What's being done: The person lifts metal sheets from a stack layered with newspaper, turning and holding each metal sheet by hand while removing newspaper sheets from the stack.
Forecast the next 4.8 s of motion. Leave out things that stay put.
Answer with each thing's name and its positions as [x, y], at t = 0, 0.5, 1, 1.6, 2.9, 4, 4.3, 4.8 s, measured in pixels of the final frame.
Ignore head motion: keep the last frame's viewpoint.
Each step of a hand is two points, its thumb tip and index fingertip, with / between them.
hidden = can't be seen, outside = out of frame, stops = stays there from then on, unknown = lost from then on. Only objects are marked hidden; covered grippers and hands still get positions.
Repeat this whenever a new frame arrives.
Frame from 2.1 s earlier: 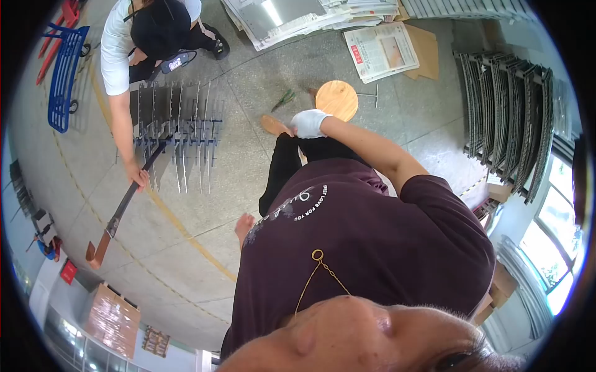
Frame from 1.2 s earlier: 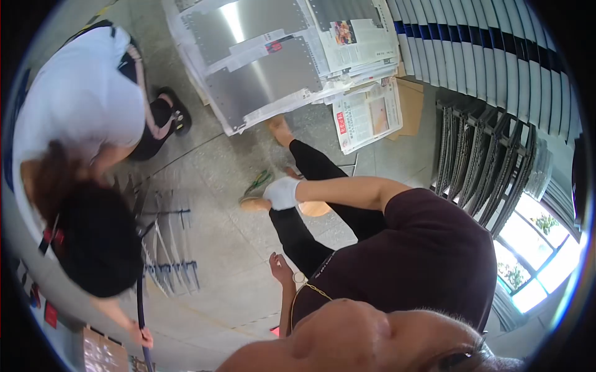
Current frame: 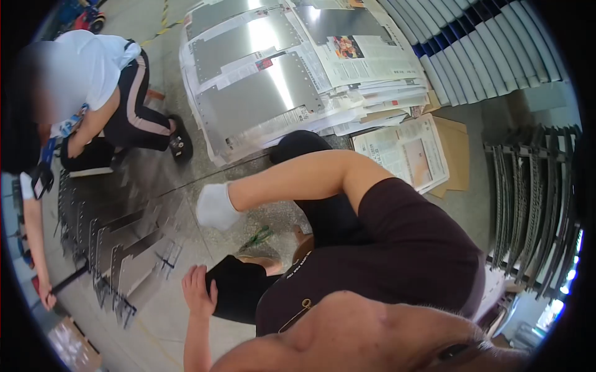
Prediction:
perforated metal sheet: [256, 98] [256, 98] [256, 98] [256, 99] [242, 41] [231, 76] [241, 93] [246, 109]
left hand: [210, 280]/[202, 267] [207, 175]/[205, 173] [213, 145]/[212, 151] [207, 143]/[210, 147] [155, 141]/[156, 124] [197, 145]/[199, 136] stops
right hand: [220, 221]/[217, 217] [250, 164]/[248, 161] [264, 146]/[264, 144] [264, 146]/[262, 145] [303, 44]/[300, 44] [284, 67]/[279, 64] [281, 62]/[278, 72] [281, 64]/[270, 59]

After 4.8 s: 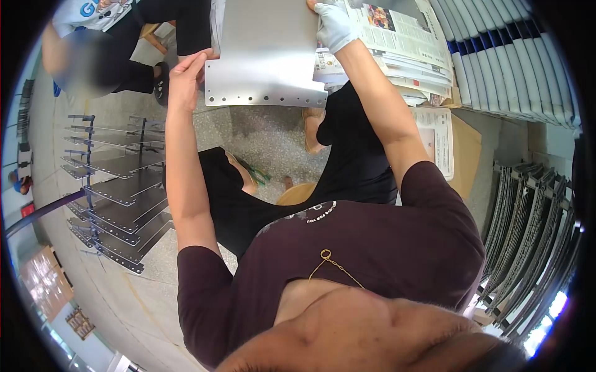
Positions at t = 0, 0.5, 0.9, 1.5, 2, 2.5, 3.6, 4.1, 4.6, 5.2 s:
perforated metal sheet: [265, 42] outside [209, 23] [281, 34] [281, 43] stops
perforated metal sheet: outside outside outside outside outside outside outside outside outside [394, 21]
left hand: [204, 54]/[212, 50] [199, 46]/[201, 38] [215, 40]/[218, 30] [212, 65]/[221, 60] [233, 70]/[238, 66] [219, 90]/[235, 88] [232, 83]/[234, 85] [257, 98]/[257, 100] [269, 110]/[270, 111] [272, 114]/[273, 115]
right hand: outside outside [261, 23]/[255, 19] [273, 53]/[270, 50] [284, 60]/[282, 52] [293, 54]/[290, 53] [370, 29]/[372, 32] [352, 6]/[366, 10] [360, 6]/[366, 6] [384, 49]/[396, 44]

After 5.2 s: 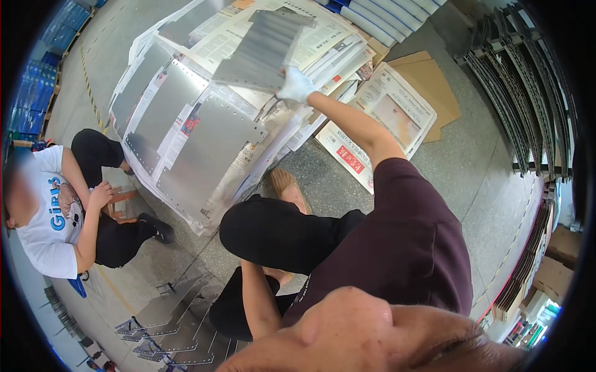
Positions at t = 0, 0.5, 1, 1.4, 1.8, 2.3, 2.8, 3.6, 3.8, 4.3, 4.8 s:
perforated metal sheet: [264, 51] [284, 62] [286, 38] [206, 11] [134, 180] [152, 182] [150, 183] [158, 172] [154, 139] [188, 277] [180, 277]
left hand: [250, 223]/[252, 222] [249, 223]/[250, 220] [208, 232]/[207, 227] [160, 271]/[160, 255] [152, 311]/[156, 294] [155, 309]/[161, 291] [167, 296]/[169, 287] [156, 294]/[161, 279] [149, 294]/[149, 273] [149, 305]/[141, 287] [158, 305]/[141, 294]
right hand: [280, 90]/[285, 72] [300, 109]/[295, 86] [309, 51]/[303, 37] [368, 27]/[352, 13] [267, 115]/[259, 107] [258, 113]/[254, 105] [256, 147]/[243, 125] [268, 120]/[263, 111] [256, 158]/[240, 140] [283, 258]/[255, 270] [288, 262]/[267, 275]

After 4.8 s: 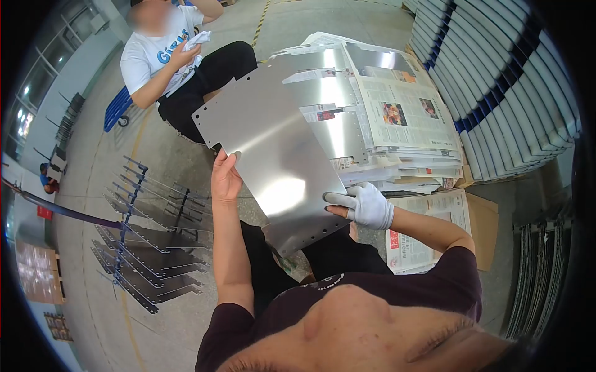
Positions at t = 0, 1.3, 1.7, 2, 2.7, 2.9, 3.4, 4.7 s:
perforated metal sheet: [275, 158] [317, 151] [427, 135] [439, 123] [407, 97] [399, 92] [397, 92] [401, 99]
left hand: [234, 155]/[233, 139] [264, 135]/[276, 130] [271, 144]/[278, 140] [271, 147]/[278, 144] [288, 140]/[295, 139] [293, 138]/[299, 139] [299, 139]/[305, 139] [306, 143]/[310, 143]
right hand: [345, 214]/[330, 208] [362, 214]/[358, 181] [422, 183]/[428, 168] [428, 149]/[432, 141] [393, 107]/[396, 105] [387, 102]/[390, 101] [374, 105]/[380, 103] [386, 142]/[387, 143]

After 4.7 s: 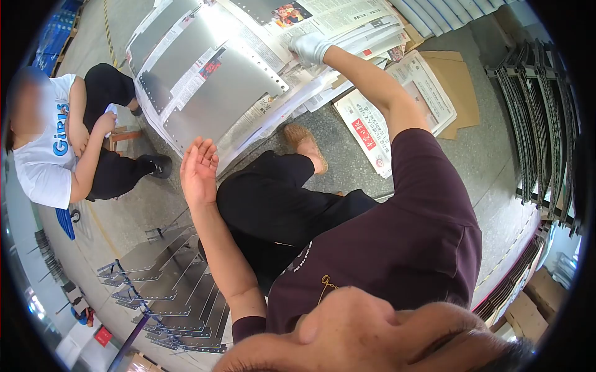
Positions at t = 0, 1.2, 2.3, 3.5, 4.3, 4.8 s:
perforated metal sheet: hidden [306, 44] [354, 47] [348, 50] [364, 34] [129, 83]
left hand: [193, 149]/[199, 139] [193, 149]/[199, 139] [192, 157]/[198, 147] [192, 156]/[198, 148] [176, 170]/[181, 160] [130, 165]/[130, 157]
right hand: [295, 53]/[298, 53] [308, 56]/[316, 48] [326, 83]/[335, 64] [364, 39]/[363, 43] [405, 23]/[401, 27] [148, 57]/[161, 62]

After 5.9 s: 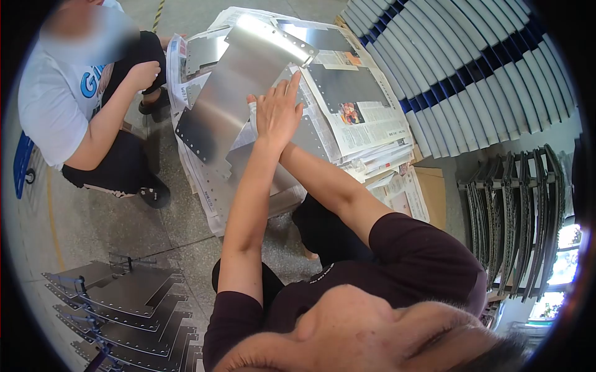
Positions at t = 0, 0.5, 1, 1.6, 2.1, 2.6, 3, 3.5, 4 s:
perforated metal sheet: [237, 88] [230, 89] [233, 88] [235, 88] [236, 98] [268, 164] [248, 213] [218, 217] [226, 225]
left hand: [298, 105]/[296, 75] [290, 104]/[289, 75] [287, 104]/[286, 74] [290, 104]/[289, 74] [305, 114]/[304, 82] [369, 174]/[361, 151] [387, 196]/[379, 170] [352, 186]/[353, 171] [349, 189]/[351, 180]
right hand: [253, 114]/[254, 115] [248, 115]/[250, 115] [247, 113]/[249, 111] [245, 114]/[247, 111] [247, 132]/[248, 124] [266, 186]/[260, 167] [252, 218]/[242, 195] [229, 226]/[223, 201] [245, 231]/[236, 212]

